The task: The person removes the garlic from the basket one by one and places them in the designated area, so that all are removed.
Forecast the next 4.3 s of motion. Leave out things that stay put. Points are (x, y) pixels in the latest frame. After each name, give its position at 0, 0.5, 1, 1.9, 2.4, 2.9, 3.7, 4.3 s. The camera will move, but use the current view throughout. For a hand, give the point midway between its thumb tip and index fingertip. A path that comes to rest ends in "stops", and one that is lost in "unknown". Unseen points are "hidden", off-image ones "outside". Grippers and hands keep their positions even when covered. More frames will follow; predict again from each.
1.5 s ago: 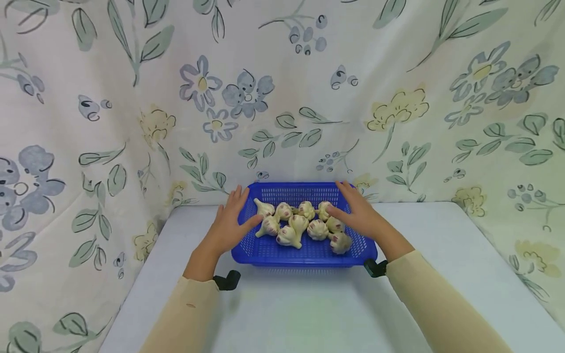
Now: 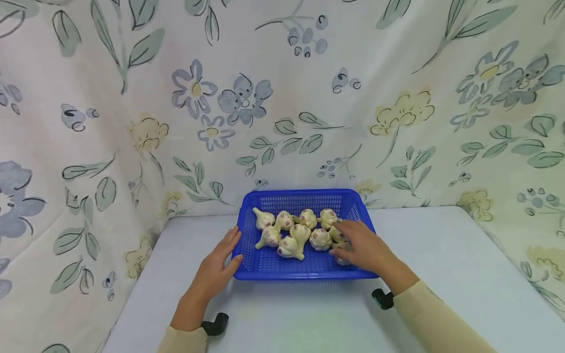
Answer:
white garlic bulb: (320, 239) (320, 239) (320, 239) (321, 245) (319, 243) (318, 239) (321, 231) (358, 208)
right hand: (332, 239) (320, 238) (320, 240) (320, 247) (318, 245) (317, 241) (321, 232) (361, 209)

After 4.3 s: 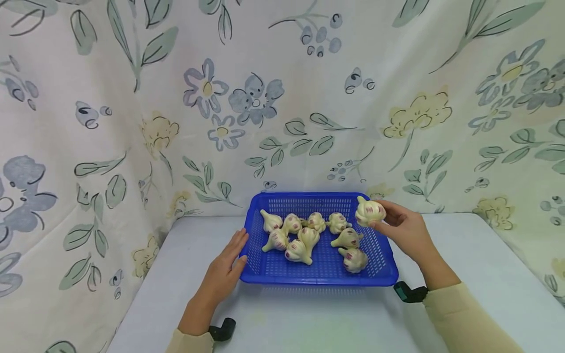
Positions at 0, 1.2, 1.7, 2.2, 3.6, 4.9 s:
white garlic bulb: (370, 212) (401, 233) (399, 231) stops
right hand: (372, 213) (406, 230) (405, 229) (405, 228) (404, 227) (409, 222)

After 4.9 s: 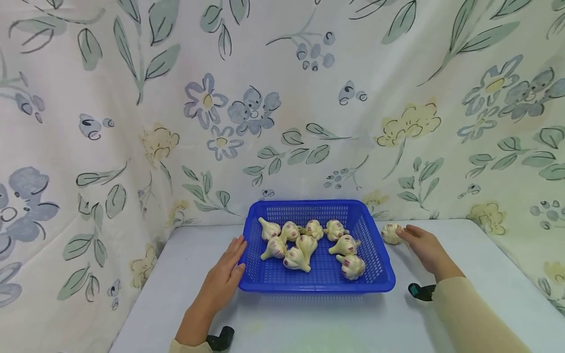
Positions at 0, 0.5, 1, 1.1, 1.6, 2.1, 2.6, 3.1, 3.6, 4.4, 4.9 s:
right hand: (404, 228) (406, 202) (371, 186) (359, 186) (310, 206) (289, 234) (289, 257) (289, 264) stops

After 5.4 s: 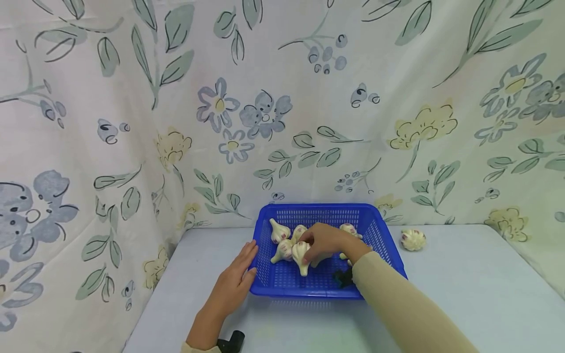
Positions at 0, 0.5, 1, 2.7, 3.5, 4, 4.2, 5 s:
white garlic bulb: (302, 255) (318, 235) (349, 221) (454, 240) (444, 237) stops
right hand: (300, 258) (314, 234) (347, 219) (463, 240) (452, 240) stops

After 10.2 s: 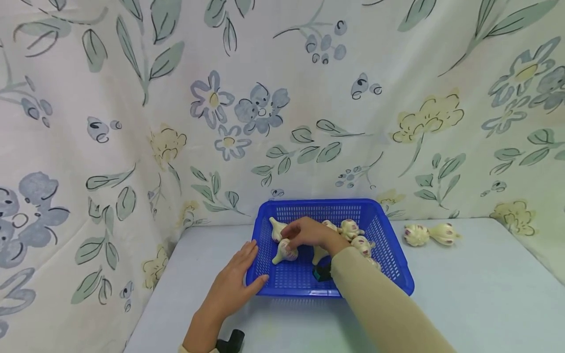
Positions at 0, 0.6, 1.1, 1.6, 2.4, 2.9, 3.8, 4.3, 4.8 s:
right hand: (282, 244) (284, 253) (283, 255) (283, 256) (284, 259) stops

